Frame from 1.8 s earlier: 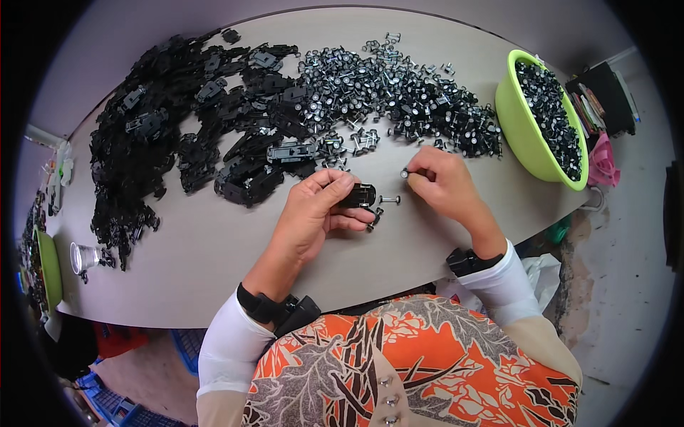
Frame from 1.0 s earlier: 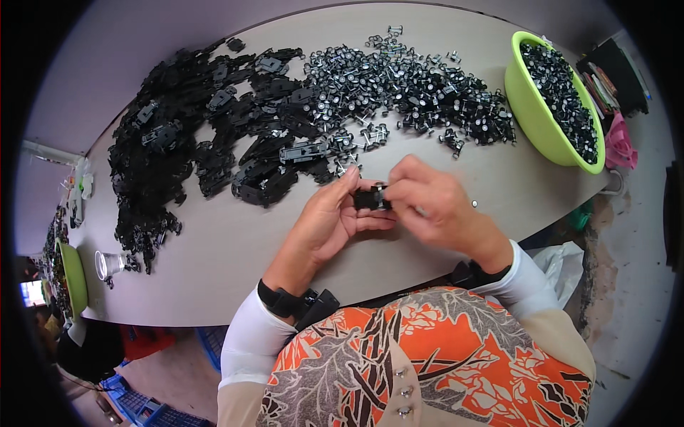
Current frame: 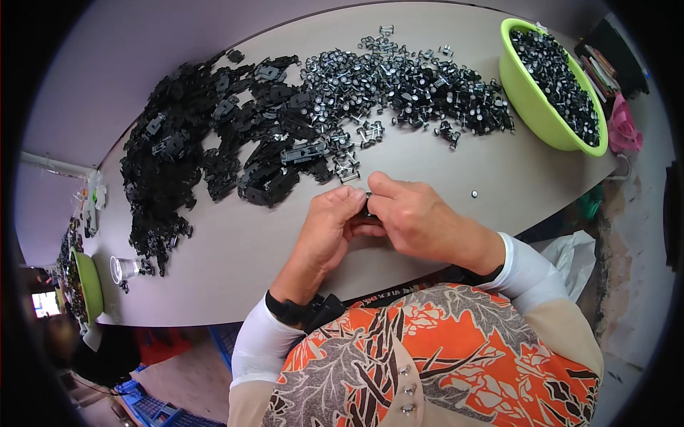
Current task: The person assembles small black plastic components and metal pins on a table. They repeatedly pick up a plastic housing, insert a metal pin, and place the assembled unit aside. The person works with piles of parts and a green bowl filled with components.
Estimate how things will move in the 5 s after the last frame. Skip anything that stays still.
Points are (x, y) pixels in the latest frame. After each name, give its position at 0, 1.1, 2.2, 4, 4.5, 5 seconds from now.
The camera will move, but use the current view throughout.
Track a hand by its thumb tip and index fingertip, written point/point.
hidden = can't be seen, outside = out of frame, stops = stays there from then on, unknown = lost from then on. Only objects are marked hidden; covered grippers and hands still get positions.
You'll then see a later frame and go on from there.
black plastic toy car chassis: (302, 154) (302, 154) (302, 146) (349, 187) (359, 196) (367, 217)
metal axle pin with wheels: hidden (402, 186) (409, 181) (402, 180) (380, 191) (369, 194)
left hand: (359, 189)/(367, 202) (244, 329)/(244, 337) (299, 155)/(298, 142) (356, 201)/(351, 192) (365, 197)/(363, 188) (364, 196)/(367, 203)
right hand: (373, 225)/(380, 215) (409, 186)/(399, 182) (413, 188)/(406, 175) (400, 200)/(396, 177) (390, 207)/(375, 183) (386, 223)/(378, 209)

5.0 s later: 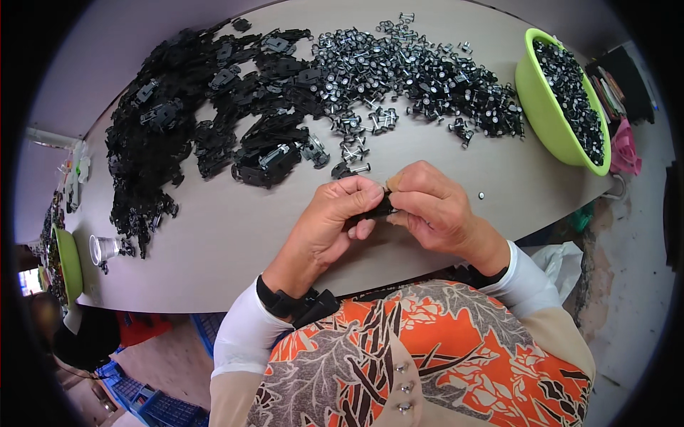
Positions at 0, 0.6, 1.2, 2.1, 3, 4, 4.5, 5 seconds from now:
black plastic toy car chassis: (374, 208) (356, 188) (364, 186) (373, 195) (269, 326) hidden hidden hidden
black plastic toy car chassis: (342, 171) (342, 171) (342, 171) (342, 171) (342, 171) (348, 190) (395, 191) (399, 202)
small black gearbox with wheels: hidden hidden (406, 183) (380, 192) hidden hidden hidden hidden
metal axle pin with wheels: (377, 183) (363, 185) (382, 188) hidden hidden hidden hidden hidden
metal axle pin with wheels: (360, 170) (360, 170) (360, 170) (360, 170) (363, 169) (392, 179) (409, 186) (404, 200)
left hand: (373, 186)/(374, 193) (352, 165)/(354, 170) (344, 157)/(369, 171) (368, 178)/(370, 193) (270, 326)/(246, 329) (340, 190)/(338, 180) (390, 178)/(392, 177) (388, 188)/(388, 192)
right hand: (393, 216)/(389, 201) (396, 200)/(397, 198) (413, 181)/(414, 180) (393, 204)/(392, 199) (382, 173)/(372, 166) (398, 187)/(394, 180) (406, 197)/(404, 168) (394, 221)/(401, 184)

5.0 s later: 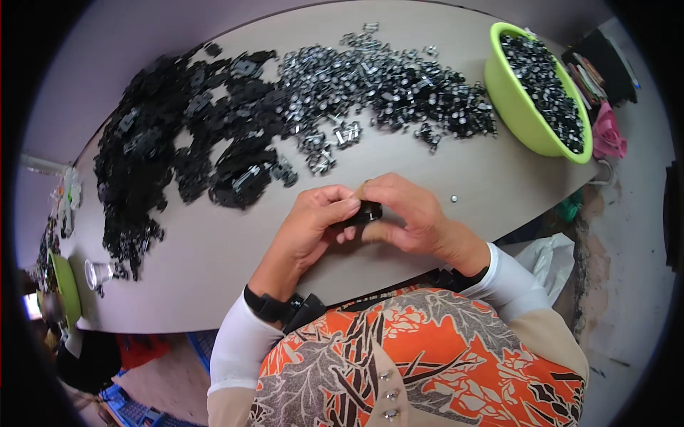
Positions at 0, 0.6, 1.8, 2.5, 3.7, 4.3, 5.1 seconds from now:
black plastic toy car chassis: (361, 215) (349, 202) (351, 216) (321, 270) hidden hidden hidden
black plastic toy car chassis: hidden hidden hidden hidden hidden (293, 186) (354, 228)
small black gearbox with wheels: hidden (421, 176) (359, 205) hidden hidden hidden hidden
metal axle pin with wheels: (371, 211) (360, 193) hidden hidden hidden hidden hidden
metal axle pin with wheels: hidden hidden hidden hidden (367, 197) (372, 187) (366, 221)
left hand: (355, 201)/(357, 204) (348, 190)/(356, 188) (350, 200)/(352, 212) (328, 261)/(309, 262) (296, 186)/(296, 174) (298, 188)/(293, 180) (361, 218)/(355, 209)
right hand: (364, 233)/(364, 196) (435, 165)/(433, 154) (372, 226)/(377, 225) (342, 260)/(324, 249) (398, 199)/(393, 177) (384, 204)/(378, 191) (375, 229)/(360, 208)

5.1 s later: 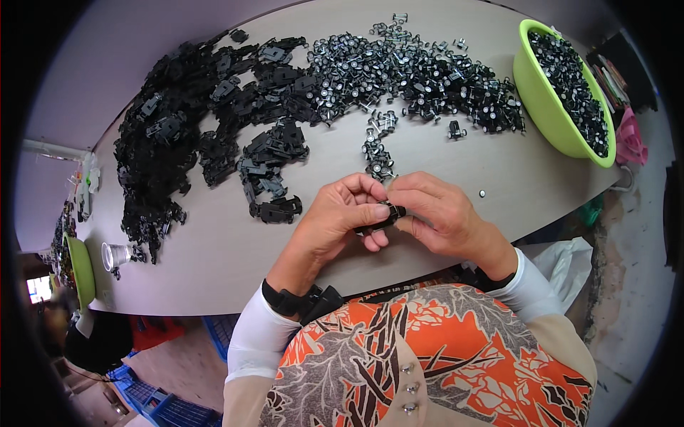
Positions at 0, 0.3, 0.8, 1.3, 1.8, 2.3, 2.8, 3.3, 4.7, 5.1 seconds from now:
black plastic toy car chassis: (382, 218) (387, 215) (394, 217) (373, 198) (374, 181) (370, 176) (367, 189) (364, 190) (268, 248) (315, 229)
small black gearbox with wheels: (455, 130) (455, 130) (455, 130) (449, 146) (412, 149) (377, 166) (368, 187) hidden hidden hidden
metal axle pin with wheels: (394, 211) (400, 218) (402, 218) (396, 198) (390, 180) hidden hidden hidden (281, 240) (329, 224)
left hand: (389, 208)/(383, 199) (389, 209)/(386, 206) (388, 206)/(387, 208) (367, 184)/(377, 184) (364, 168)/(378, 167) (353, 166)/(374, 169) (358, 173)/(368, 185) (355, 179)/(356, 189) (258, 255)/(257, 255) (308, 232)/(306, 227)
right hand: (402, 220)/(389, 197) (403, 226)/(395, 209) (411, 217)/(406, 202) (452, 144)/(452, 141) (423, 157)/(417, 142) (390, 168)/(391, 165) (383, 187)/(377, 186) (369, 190)/(358, 180) (395, 159)/(389, 147) (360, 222)/(347, 205)

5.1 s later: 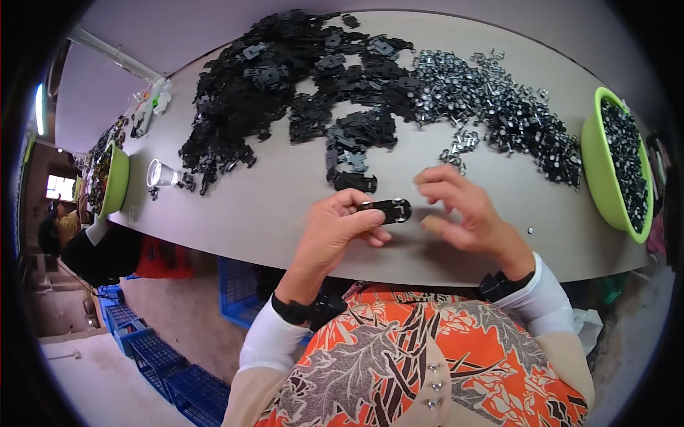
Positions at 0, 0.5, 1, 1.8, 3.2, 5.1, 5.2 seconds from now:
black plastic toy car chassis: (385, 211) (413, 212) (417, 223) (469, 224) hidden hidden hidden
left hand: (380, 210)/(376, 207) (380, 193)/(403, 204) (389, 221)/(391, 206) (434, 218)/(430, 196) (357, 182)/(355, 169) (400, 116)/(402, 105) (397, 117)/(399, 105)
right hand: (428, 217)/(424, 198) (429, 218)/(427, 207) (431, 222)/(430, 214) (494, 167)/(494, 162) (490, 189)/(493, 179) (504, 188)/(502, 173) (503, 188)/(501, 173)

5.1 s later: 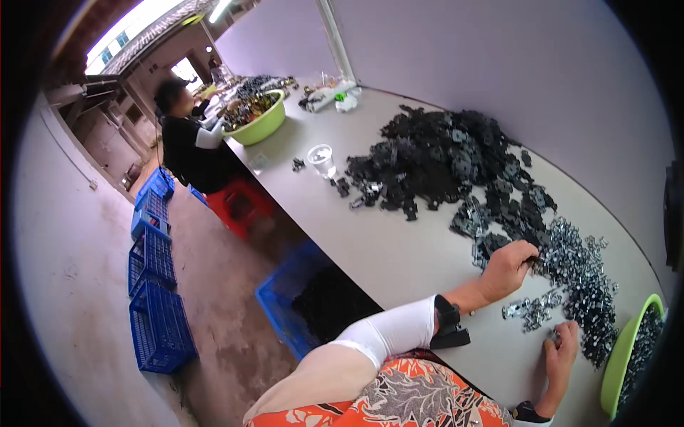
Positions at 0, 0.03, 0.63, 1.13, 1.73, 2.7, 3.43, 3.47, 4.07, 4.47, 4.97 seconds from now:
black plastic toy car chassis: (531, 259) (530, 257) (539, 290) (527, 327) (527, 334) (525, 335) (521, 333) (519, 335) (517, 321) (517, 332) (518, 330)
left hand: (525, 256)/(533, 250) (524, 255)/(531, 249) (541, 293)/(544, 287) (536, 321)/(534, 321) (528, 335)/(532, 329) (530, 322)/(526, 331) (532, 322)/(527, 332) (531, 323)/(526, 333) (525, 313)/(524, 316) (523, 324)/(524, 326) (523, 323)/(525, 324)
right hand: (551, 343)/(556, 332) (550, 343)/(556, 332) (551, 340)/(557, 328) (539, 338)/(552, 321) (528, 346)/(542, 327) (523, 349)/(538, 336) (515, 346)/(526, 341) (514, 346)/(525, 340) (576, 315)/(577, 310) (573, 314)/(575, 306) (557, 336)/(558, 330)

